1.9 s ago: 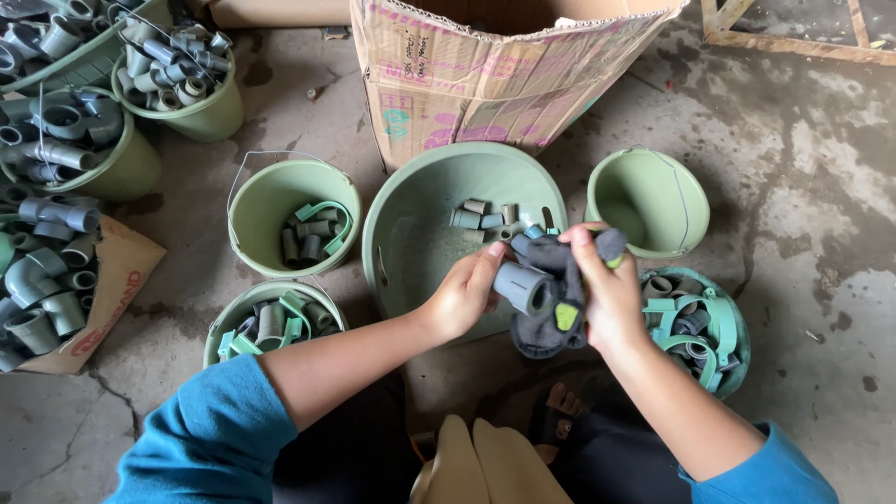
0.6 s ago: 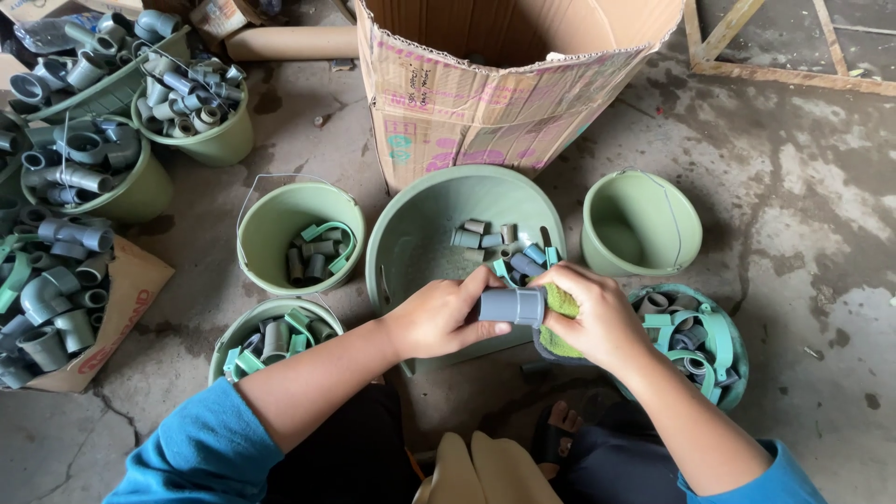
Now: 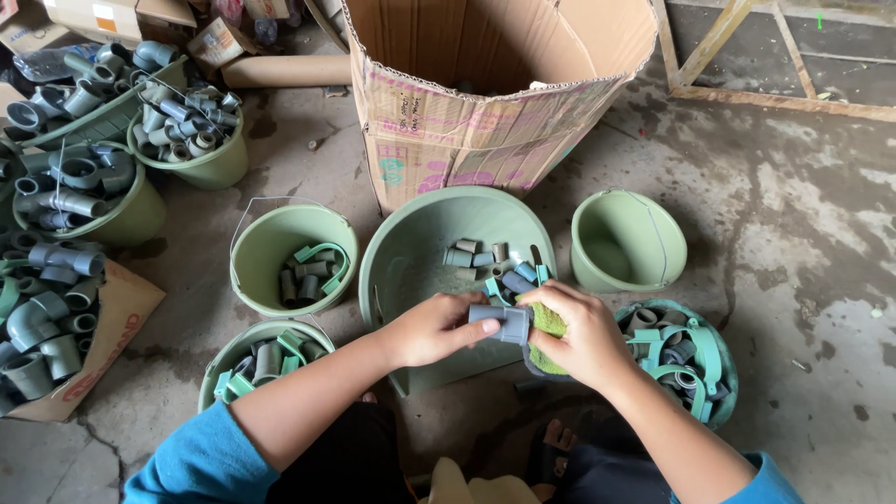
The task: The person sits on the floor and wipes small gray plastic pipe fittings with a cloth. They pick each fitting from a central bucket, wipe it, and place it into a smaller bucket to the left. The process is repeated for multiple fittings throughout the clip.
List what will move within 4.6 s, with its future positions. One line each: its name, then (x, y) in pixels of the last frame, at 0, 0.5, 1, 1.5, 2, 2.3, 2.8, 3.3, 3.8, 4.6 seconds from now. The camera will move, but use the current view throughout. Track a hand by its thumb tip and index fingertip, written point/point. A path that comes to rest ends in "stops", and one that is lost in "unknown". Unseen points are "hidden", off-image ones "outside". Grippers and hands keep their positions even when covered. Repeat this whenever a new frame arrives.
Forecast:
gray and green cloth: (547, 340) (538, 323) (548, 337) (538, 321) (548, 380) (552, 395) (564, 342) (525, 337) (558, 324) (543, 333)
gray pipe adapter with collar: (500, 323) (494, 318) (505, 302) (489, 322) (498, 315) (506, 334) (486, 307) (503, 308) (513, 298) (514, 321)
left hand: (497, 323)/(490, 321) (491, 300)/(483, 319) (498, 321)/(503, 279) (490, 294)/(474, 347) (492, 322)/(492, 293) (496, 341)/(517, 315) (485, 322)/(493, 278) (510, 329)/(501, 290) (512, 320)/(517, 282) (514, 342)/(510, 305)
right hand: (530, 324)/(517, 308) (526, 319)/(515, 298) (528, 313)/(530, 292) (527, 312)/(519, 305) (528, 327)/(517, 305) (521, 343)/(516, 324) (554, 315)/(539, 277) (509, 305)/(511, 278) (529, 308)/(548, 269) (543, 281)/(543, 290)

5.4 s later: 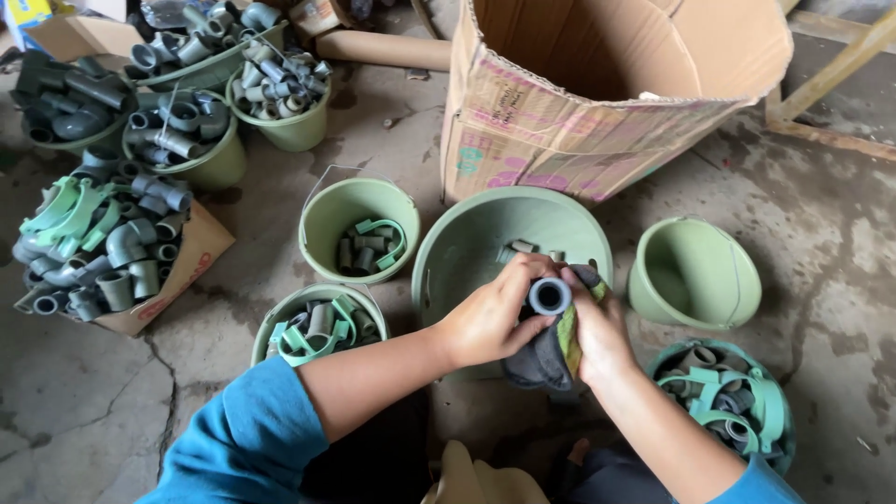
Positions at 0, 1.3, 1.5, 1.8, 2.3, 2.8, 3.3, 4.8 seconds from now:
gray and green cloth: (553, 343) (389, 249) (397, 247) (409, 243) (542, 273) (664, 362) (710, 381) (628, 325)
slim gray pipe coupling: (564, 399) (564, 399) (564, 399) (564, 399) (564, 399) (564, 399) (564, 399) (577, 298)
left hand: (555, 314)/(555, 272) (358, 255)/(346, 240) (349, 243)/(349, 242) (345, 245)/(339, 241) (517, 213)/(516, 209) (669, 349)/(667, 294) (556, 376)/(557, 363) (571, 290)/(580, 293)
right hand: (564, 269)/(561, 272) (357, 213)/(379, 217) (365, 214)/(384, 222) (377, 207)/(397, 215) (534, 253)/(533, 230) (688, 329)/(663, 326) (718, 339)/(709, 348) (642, 274)/(616, 262)

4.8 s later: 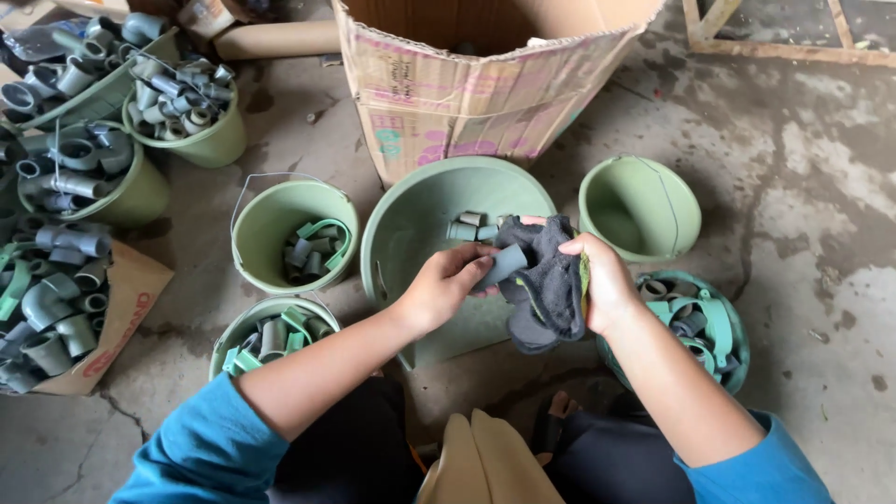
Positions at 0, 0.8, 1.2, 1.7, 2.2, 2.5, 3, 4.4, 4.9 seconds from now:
gray and green cloth: (546, 284) (524, 342) (485, 271) (529, 376) (500, 285) (512, 318) (514, 298) (538, 283) (521, 275)
slim gray pipe coupling: (500, 266) (471, 273) (465, 280) (479, 332) (470, 256) (465, 233) hidden (463, 242) (479, 252)
left hand: (489, 260)/(502, 261) (485, 312)/(476, 281) (458, 258)/(463, 295) (476, 340)/(473, 315) (486, 243)/(481, 261) (490, 253)/(473, 226) (489, 278)/(487, 265) (432, 221)/(464, 221) (451, 228)/(477, 236)
right hand: (546, 232)/(527, 223) (480, 327)/(480, 289) (472, 264)/(483, 270) (496, 375)/(467, 341) (498, 294)/(507, 255) (497, 306)/(494, 270) (494, 267)/(497, 249) (572, 216)/(522, 236) (514, 266)/(538, 230)

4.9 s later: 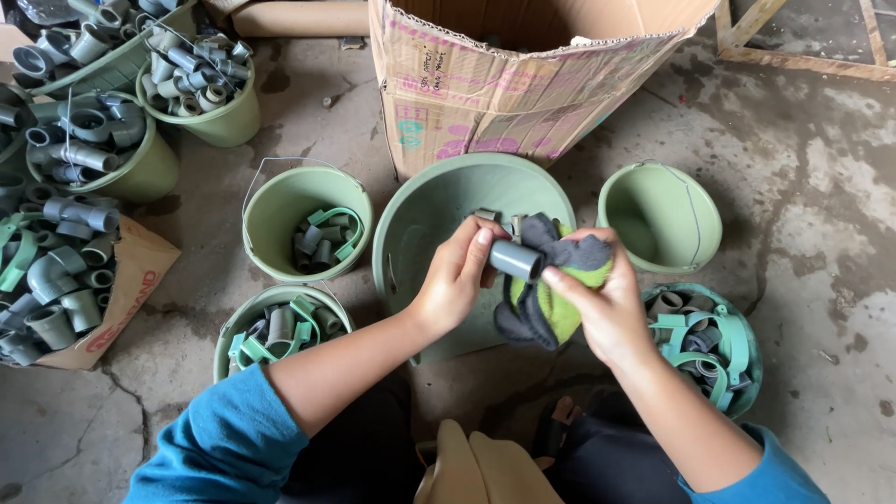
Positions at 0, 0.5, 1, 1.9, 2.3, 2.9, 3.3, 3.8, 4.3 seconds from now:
gray and green cloth: (552, 284) (560, 303) (573, 308) (579, 355) (558, 299) (569, 318) (557, 306) (552, 325) (547, 313)
slim gray pipe coupling: (514, 259) (518, 265) (521, 295) (518, 295) (489, 239) (505, 268) (512, 286) (506, 298) (513, 290)
left hand: (484, 232)/(510, 241) (508, 261)/(503, 244) (532, 308)/(540, 275) (530, 318)/(547, 281) (497, 234)/(495, 231) (518, 276)/(515, 248) (529, 307)/(507, 271) (520, 316)/(499, 284) (528, 299)/(506, 276)
right hand: (546, 274)/(573, 239) (550, 285)/(563, 260) (561, 290)/(571, 259) (545, 313)/(559, 291) (539, 299)/(542, 284) (556, 298)/(566, 263) (544, 304)/(549, 277) (535, 308)/(548, 305) (532, 283)/(546, 293)

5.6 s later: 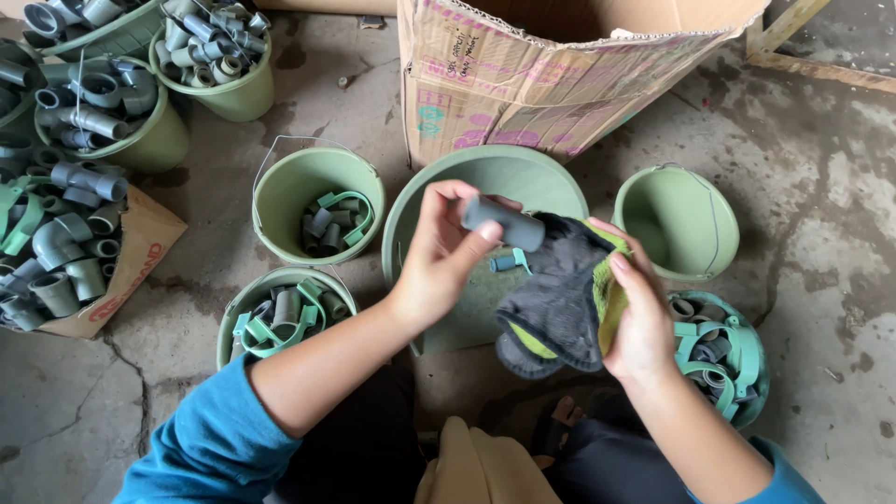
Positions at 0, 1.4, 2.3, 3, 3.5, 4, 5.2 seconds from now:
gray and green cloth: (563, 298) (344, 225) (497, 237) (571, 307) (565, 292) (556, 300) (741, 351)
slim gray pipe coupling: (503, 224) (320, 219) hidden hidden hidden hidden hidden
left hand: (495, 230)/(477, 197) (318, 226)/(318, 215) (487, 221)/(465, 209) (575, 296)/(582, 273) (549, 248)/(540, 198) (563, 281)/(554, 266) (569, 332)/(582, 324)
right hand: (614, 257)/(598, 218) (299, 208)/(333, 202) (509, 252)/(513, 178) (614, 306)/(605, 253) (580, 307)/(571, 291) (592, 272)/(615, 231) (758, 327)/(741, 330)

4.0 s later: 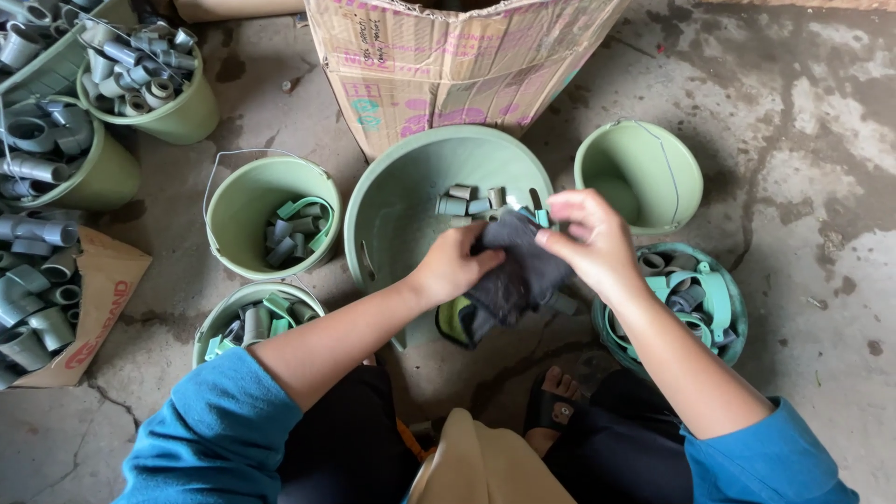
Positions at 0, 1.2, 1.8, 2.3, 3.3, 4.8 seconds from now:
gray and green cloth: (504, 274) (698, 295) (674, 281) (531, 266) (472, 256) (547, 340)
wide gray pipe fitting: hidden (539, 273) (541, 273) (506, 258) (456, 239) (470, 269)
left hand: (508, 254)/(500, 240) (548, 301)/(559, 291) (526, 294)/(534, 264) (491, 280)/(500, 242) (460, 223)/(473, 248) (474, 297)/(476, 237)
right hand: (533, 241)/(551, 196) (710, 269)/(698, 274) (680, 255)/(667, 257) (558, 181)/(502, 202) (449, 279)/(466, 244) (496, 228)/(486, 250)

